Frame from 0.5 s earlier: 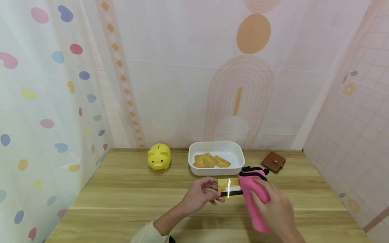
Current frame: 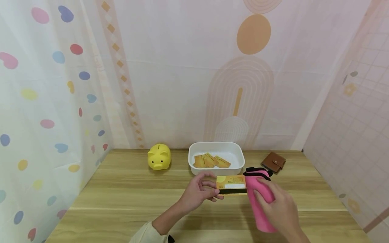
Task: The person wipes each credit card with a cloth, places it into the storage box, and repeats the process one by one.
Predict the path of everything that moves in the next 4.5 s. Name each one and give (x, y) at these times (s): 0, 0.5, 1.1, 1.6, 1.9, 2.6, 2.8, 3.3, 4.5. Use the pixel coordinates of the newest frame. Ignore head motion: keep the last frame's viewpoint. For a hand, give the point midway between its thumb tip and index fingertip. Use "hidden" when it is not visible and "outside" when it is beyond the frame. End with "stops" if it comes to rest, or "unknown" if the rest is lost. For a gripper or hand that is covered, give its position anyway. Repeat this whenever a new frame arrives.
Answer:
yellow credit card: (232, 186) (232, 187) (226, 181) (227, 185) (222, 188) (221, 189) (220, 189) (219, 189) (211, 166)
pink cloth with black trim: (261, 198) (259, 199) (257, 200) (253, 196) (243, 197) (233, 200) (233, 199) (237, 199) (257, 199)
left hand: (210, 184) (210, 186) (210, 186) (213, 192) (214, 194) (213, 195) (212, 195) (211, 194) (196, 170)
right hand: (246, 184) (245, 185) (244, 186) (239, 184) (228, 187) (218, 190) (219, 189) (223, 187) (243, 185)

